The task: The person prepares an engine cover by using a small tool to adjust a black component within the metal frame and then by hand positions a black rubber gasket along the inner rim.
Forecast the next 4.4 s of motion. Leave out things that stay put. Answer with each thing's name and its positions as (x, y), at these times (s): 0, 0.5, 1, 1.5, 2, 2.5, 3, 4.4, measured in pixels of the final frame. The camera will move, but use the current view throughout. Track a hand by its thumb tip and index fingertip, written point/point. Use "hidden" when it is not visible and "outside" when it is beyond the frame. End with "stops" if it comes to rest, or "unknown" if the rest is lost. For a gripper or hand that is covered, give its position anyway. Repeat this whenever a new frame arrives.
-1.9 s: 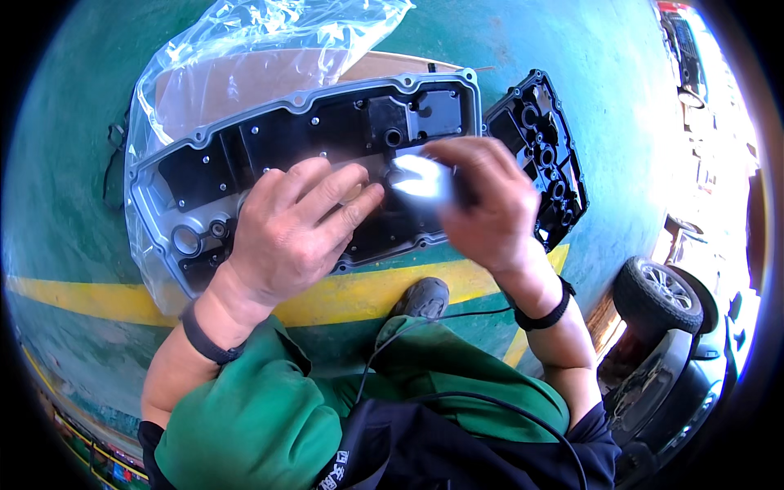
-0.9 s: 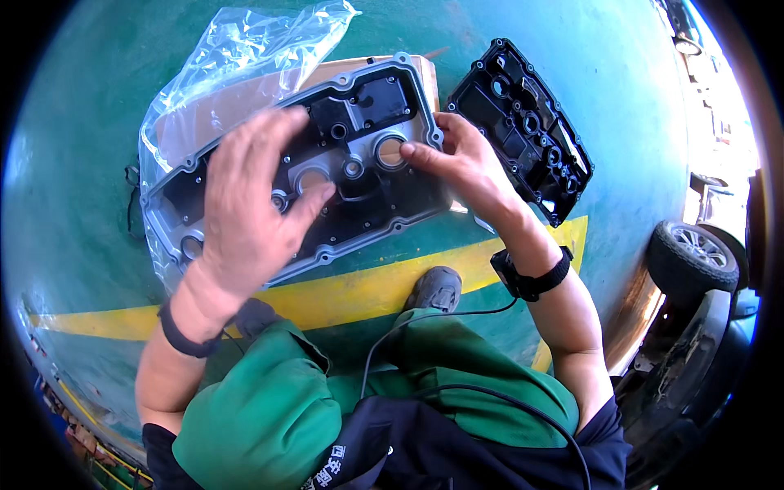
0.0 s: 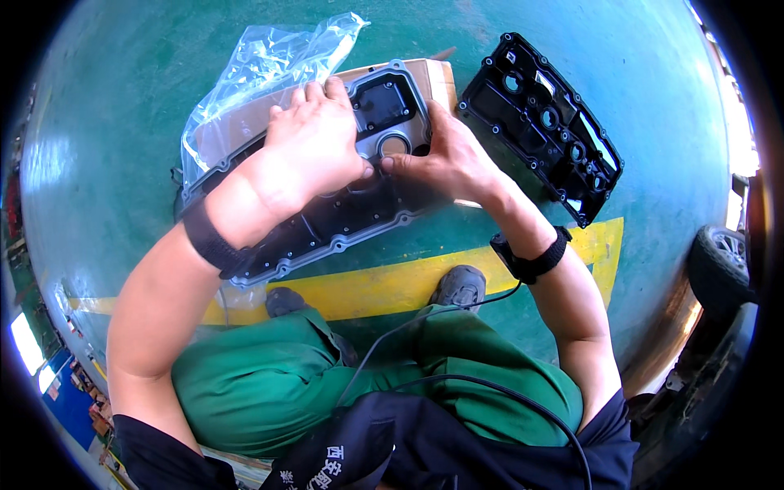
left hand: (361, 166)/(327, 85) (359, 166)/(325, 76) (373, 149)/(333, 79) (376, 152)/(352, 69) (356, 150)/(335, 69) (349, 163)/(325, 74) (357, 163)/(334, 73) (349, 160)/(328, 76)
right hand: (384, 164)/(415, 118) (387, 163)/(408, 118) (396, 170)/(409, 123) (398, 172)/(407, 116) (394, 167)/(407, 113) (395, 168)/(414, 117) (394, 168)/(413, 119) (458, 135)/(462, 104)

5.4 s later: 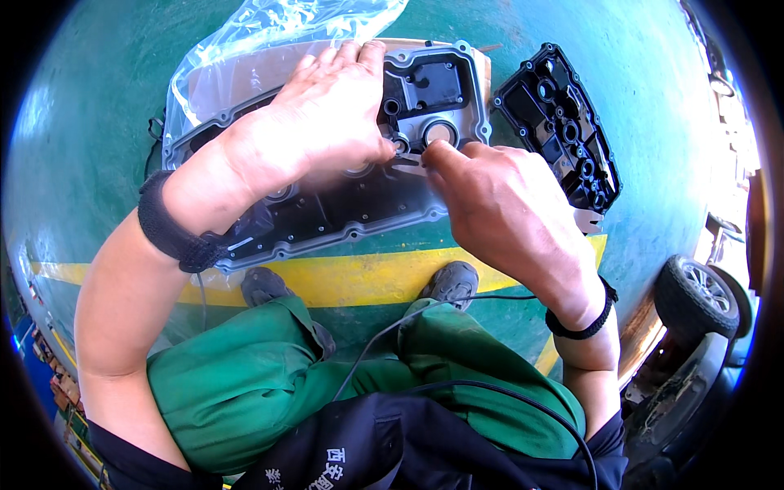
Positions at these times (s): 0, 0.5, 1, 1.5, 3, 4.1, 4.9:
flat metal forked pry tool: (502, 190) (506, 179) (492, 155) (494, 155) (485, 154) (560, 185) (646, 342)
right hand: (449, 181)/(450, 169) (459, 172)/(448, 163) (454, 158)/(440, 150) (452, 159)/(442, 141) (449, 150)/(438, 142) (498, 155)/(506, 145) (489, 340)/(495, 345)

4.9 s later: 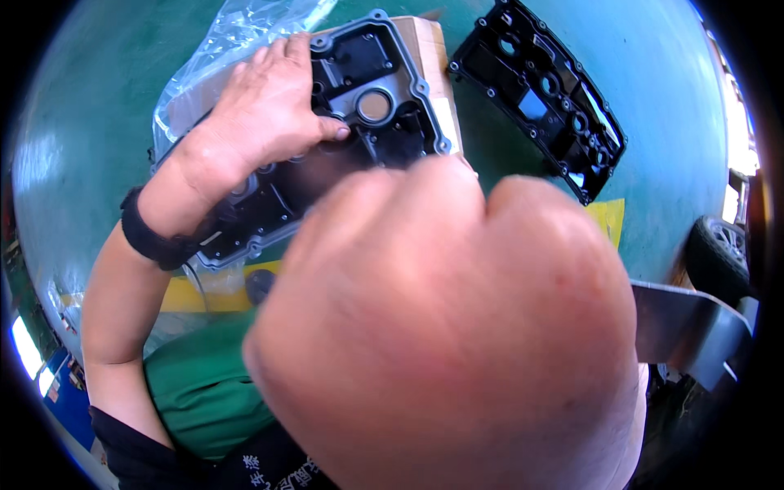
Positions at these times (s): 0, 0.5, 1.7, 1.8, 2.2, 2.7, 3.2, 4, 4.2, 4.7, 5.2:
flat metal forked pry tool: (649, 321) (477, 76) (429, 167) (425, 166) (424, 170) (426, 170) (481, 106) (495, 139) stops
black rubber gasket: (145, 167) (145, 167) (145, 167) (145, 167) (145, 167) (145, 167) (145, 167) (145, 167) (145, 167) (145, 167) (159, 124)
silver-rimmed engine valve cover: (300, 141) (296, 144) (294, 148) (294, 148) (298, 148) (298, 150) (292, 150) stops
right hand: (408, 317)/(407, 322) (470, 93)/(479, 78) (398, 166)/(359, 125) (386, 169)/(348, 129) (382, 164)/(354, 136) (387, 163)/(358, 136) (465, 112)/(461, 85) (472, 135)/(474, 117) (437, 89)/(451, 63) (378, 122)/(403, 68) (374, 119)/(392, 69)

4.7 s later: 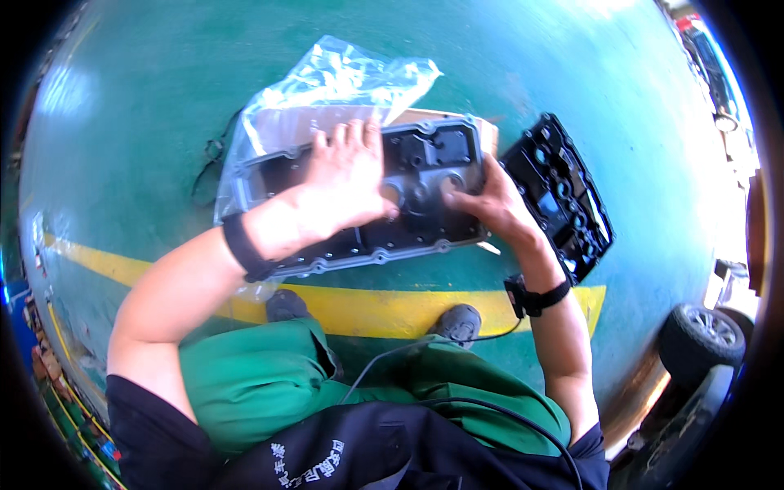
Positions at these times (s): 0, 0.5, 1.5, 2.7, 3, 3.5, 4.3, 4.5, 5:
black rubber gasket: (211, 159) (225, 121) (178, 140) (477, 75) (486, 94) (489, 106) (558, 158) (539, 137) (484, 125)
silver-rimmed engine valve cover: (365, 196) (355, 201) (354, 187) (382, 196) stops
left hand: (387, 206)/(367, 118) (226, 121)/(213, 129) (180, 99)/(186, 109) (386, 193)/(404, 166) (365, 157)/(382, 129) (353, 8)/(355, 5) (511, 260)/(521, 248) (439, 210)/(488, 204) (443, 136)/(469, 68)
right hand: (442, 196)/(463, 157) (440, 193)/(456, 156) (423, 183)/(459, 147) (448, 173)/(448, 128) (477, 202)/(478, 171) (488, 159)/(471, 141) (526, 92)/(496, 94) (480, 95)/(463, 106) (470, 143)/(461, 136)

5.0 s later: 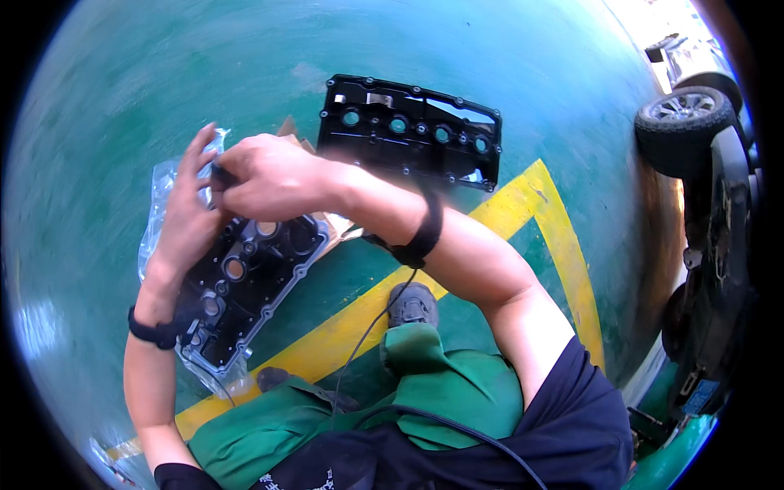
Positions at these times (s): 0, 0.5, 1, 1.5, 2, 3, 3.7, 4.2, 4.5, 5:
black rubber gasket: (220, 179) (311, 151) (306, 179) (148, 233) (168, 235) (250, 189) (203, 167) (229, 220) (111, 230) (240, 257)
left hand: (235, 193)/(212, 128) (293, 151)/(300, 137) (298, 146)/(305, 163) (105, 150)/(154, 188) (119, 252)/(204, 124) (219, 195)/(189, 155) (211, 231)/(211, 221) (111, 247)/(125, 232) (67, 352)/(65, 328) (233, 380)/(229, 371)
right hand: (233, 195)/(234, 190) (319, 108)/(306, 133) (328, 176)/(328, 194) (287, 157)/(280, 152) (222, 167)/(224, 198) (267, 130)/(252, 135) (278, 7)/outside outside outside (361, 218)/(352, 203)

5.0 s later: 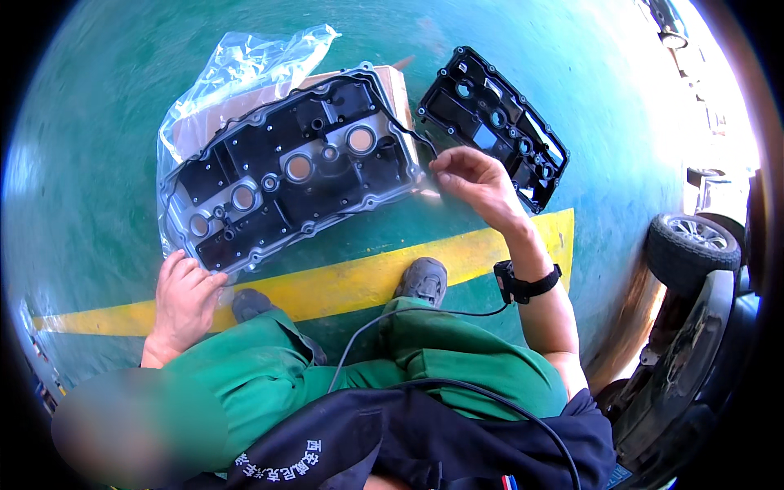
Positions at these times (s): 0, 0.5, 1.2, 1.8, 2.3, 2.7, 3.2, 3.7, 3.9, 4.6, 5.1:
black rubber gasket: (300, 159) (296, 166) (283, 165) (152, 94) (130, 79) (139, 196) (227, 207) (284, 184) (286, 181) (287, 182) (298, 192)
left hand: (219, 291)/(220, 280) (204, 300)/(205, 286) (178, 282)/(179, 274) unknown
right hand: (440, 179)/(436, 161) (426, 170)/(422, 150) (434, 160)/(428, 149) outside (243, 118)/(243, 104) (234, 175)/(239, 126) (313, 102)/(331, 86) (379, 154)/(403, 130) (399, 151)/(409, 137) (410, 125)/(413, 114) (408, 131)/(417, 120)

